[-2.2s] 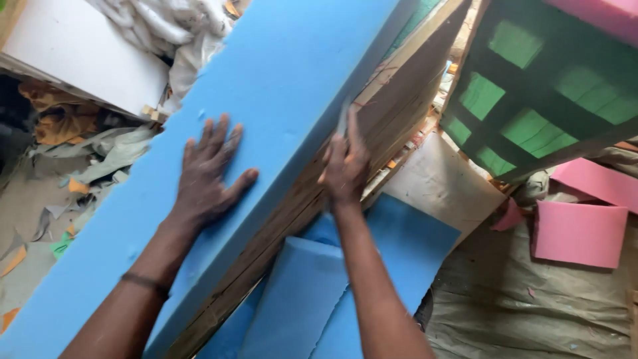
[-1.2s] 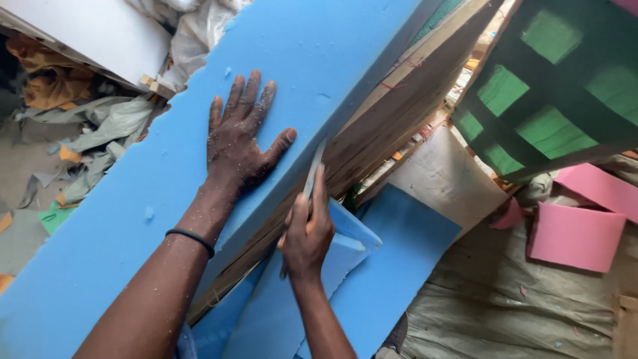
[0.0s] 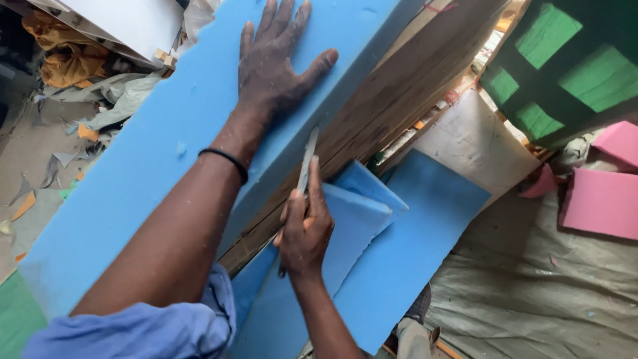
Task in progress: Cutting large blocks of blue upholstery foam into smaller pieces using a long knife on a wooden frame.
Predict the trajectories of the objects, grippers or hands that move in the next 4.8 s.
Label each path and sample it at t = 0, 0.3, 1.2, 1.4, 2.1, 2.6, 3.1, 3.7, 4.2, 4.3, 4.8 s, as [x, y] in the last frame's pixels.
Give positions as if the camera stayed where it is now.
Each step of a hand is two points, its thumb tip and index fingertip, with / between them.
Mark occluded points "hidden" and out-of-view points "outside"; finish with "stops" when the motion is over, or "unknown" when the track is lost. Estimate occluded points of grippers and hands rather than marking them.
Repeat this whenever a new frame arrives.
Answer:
large blue foam block: [244, 75] [225, 118] [195, 134] [195, 140] [178, 164] [170, 186] [142, 224] [127, 240] [126, 241] [127, 239] [138, 206]
long thin knife blade: [306, 170] [311, 147] [252, 218] [235, 246] [245, 224] [203, 284] [160, 345] outside outside outside outside
left hand: [332, 56]/[309, 2] [222, 190]/[202, 136] [229, 183]/[205, 131] [223, 183]/[199, 134] [225, 182]/[202, 133] [219, 185]/[198, 135] [187, 234]/[172, 179] [143, 267]/[111, 217] [137, 272]/[109, 217] stops
right hand: [299, 192]/[317, 159] [307, 165]/[321, 133] [245, 237]/[265, 198] [224, 264]/[252, 226] [237, 239]/[259, 203] [196, 296]/[220, 260] outside/[175, 327] outside/[140, 349] outside/[131, 357] outside outside

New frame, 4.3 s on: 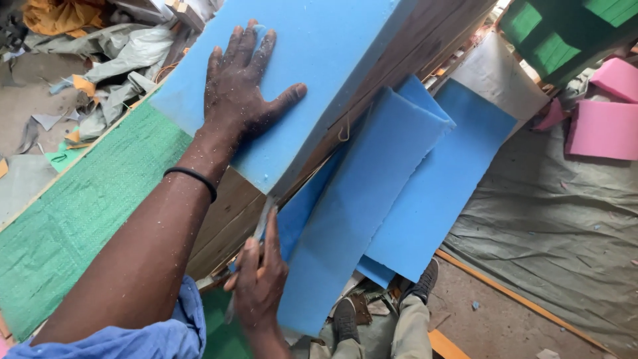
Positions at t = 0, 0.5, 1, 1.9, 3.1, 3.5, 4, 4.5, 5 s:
large blue foam block: [294, 50] outside outside outside outside outside outside outside outside
long thin knife blade: [262, 224] [320, 264] [562, 34] hidden outside outside outside outside outside
left hand: [302, 89]/[273, 30] [307, 83]/[280, 24] [430, 24]/outside [300, 83]/[245, 54] outside outside outside outside outside
right hand: [254, 239]/[274, 207] [338, 317]/[334, 284] [563, 74]/[543, 80] outside outside outside outside outside outside

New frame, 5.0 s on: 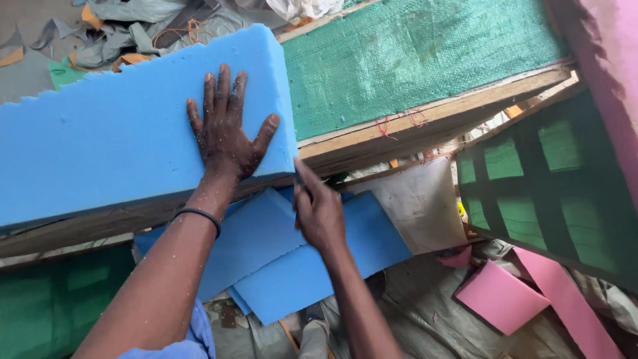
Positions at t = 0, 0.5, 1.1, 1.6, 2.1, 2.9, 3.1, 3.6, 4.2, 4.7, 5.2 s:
large blue foam block: [125, 135] [72, 158] [80, 200] [204, 190] [173, 146] [196, 113] [221, 104] [260, 87] [261, 82] [258, 83] [299, 85]
long thin knife blade: [300, 179] [339, 266] [261, 82] [270, 316] [339, 149] [455, 182] [447, 147] [492, 66] [441, 103] [403, 127] [474, 53]
left hand: [280, 119]/[244, 77] [288, 122]/[246, 74] [144, 250]/[145, 261] [137, 218]/[132, 209] [196, 122]/[164, 77] [302, 167]/[288, 99] [386, 121]/[378, 45] [396, 111]/[390, 40] [395, 109]/[387, 39] [396, 108]/[386, 39] [433, 56]/[427, 5]
right hand: [300, 191]/[295, 161] [341, 308]/[347, 284] [262, 142]/[285, 100] [267, 356]/[283, 345] [328, 191]/[328, 188] [428, 222]/[440, 206] [421, 183]/[450, 161] [455, 105]/[483, 83] [420, 131]/[444, 110] [389, 149]/[412, 125] [472, 57]/[492, 29]

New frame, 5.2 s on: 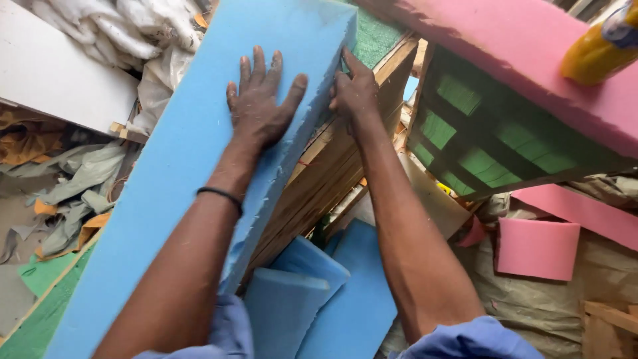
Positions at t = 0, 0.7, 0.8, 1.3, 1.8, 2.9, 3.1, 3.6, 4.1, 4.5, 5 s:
large blue foam block: [209, 165] [213, 154] [214, 157] [214, 171] [213, 165] [189, 167] [192, 175] [187, 189] [184, 200] [188, 195] [160, 201]
long thin knife blade: [341, 65] [323, 104] [321, 109] [305, 141] [286, 185] [281, 179] [290, 141] [271, 194] [253, 251] [248, 249] [226, 260]
left hand: [303, 85]/[280, 51] [287, 118]/[268, 79] [288, 116]/[269, 77] [283, 117]/[268, 75] [283, 105]/[268, 64] [250, 164]/[232, 124] [249, 162]/[231, 123] [247, 162]/[230, 122] [246, 161]/[229, 123] [247, 162]/[230, 124] [233, 147]/[218, 108]
right hand: [339, 68]/[344, 41] [320, 115]/[329, 87] [318, 121]/[326, 89] [305, 149]/[316, 119] [284, 205]/[294, 171] [284, 192]/[286, 161] [287, 152]/[292, 120] [272, 206]/[279, 172] [250, 267]/[260, 232] [249, 268]/[256, 232] [223, 280]/[233, 243]

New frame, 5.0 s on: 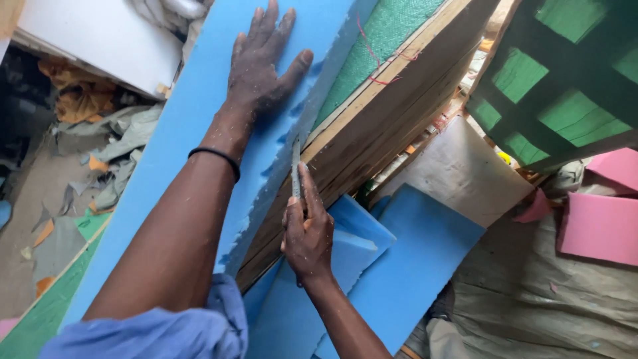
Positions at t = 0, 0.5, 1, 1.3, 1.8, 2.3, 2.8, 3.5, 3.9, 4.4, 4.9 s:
large blue foam block: [224, 120] [212, 170] [202, 157] [205, 163] [198, 178] [193, 197] [191, 195] [196, 189] [193, 201] [184, 211] [151, 259]
long thin knife blade: [296, 179] [293, 183] [260, 236] [274, 182] [251, 244] [224, 304] [252, 238] [225, 299] [211, 333] [209, 328] [206, 309]
left hand: [305, 60]/[291, 15] [241, 200]/[221, 154] [239, 198]/[219, 153] [240, 198]/[220, 153] [237, 194]/[219, 151] [235, 194]/[217, 151] [238, 193]/[220, 152] [235, 192]/[219, 150] [237, 189]/[218, 149] [238, 189]/[221, 149] [165, 283]/[140, 240]
right hand: [294, 199]/[303, 164] [285, 191]/[295, 158] [260, 254]/[268, 215] [268, 216]/[278, 178] [250, 259]/[261, 220] [221, 321]/[235, 282] [253, 244]/[261, 214] [222, 313]/[234, 274] [208, 346]/[222, 304] [206, 341]/[219, 298] [202, 322]/[209, 288]

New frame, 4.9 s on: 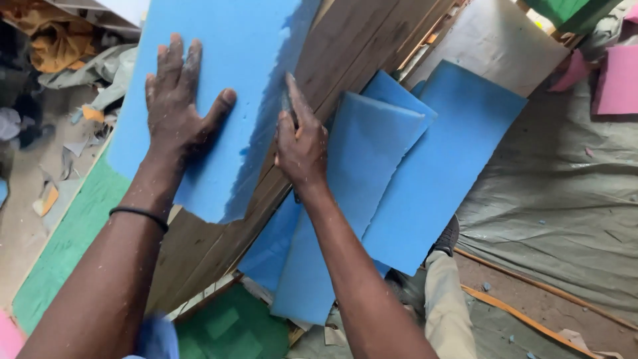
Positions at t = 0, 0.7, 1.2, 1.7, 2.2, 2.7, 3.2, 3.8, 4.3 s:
large blue foam block: [209, 70] [205, 69] [200, 92] [198, 92] [215, 39] [225, 6] outside outside outside
long thin knife blade: [286, 105] [251, 196] [237, 223] [219, 250] [275, 297] [445, 98] outside outside outside
left hand: [229, 100]/[194, 48] [227, 101]/[189, 50] [227, 99]/[189, 50] [227, 97]/[187, 48] [234, 92]/[195, 43] [216, 141]/[197, 77] outside outside outside
right hand: [284, 118]/[287, 80] [249, 211]/[257, 173] [237, 238]/[247, 200] [216, 268]/[226, 231] [304, 322]/[295, 293] [444, 138]/[453, 95] outside outside outside

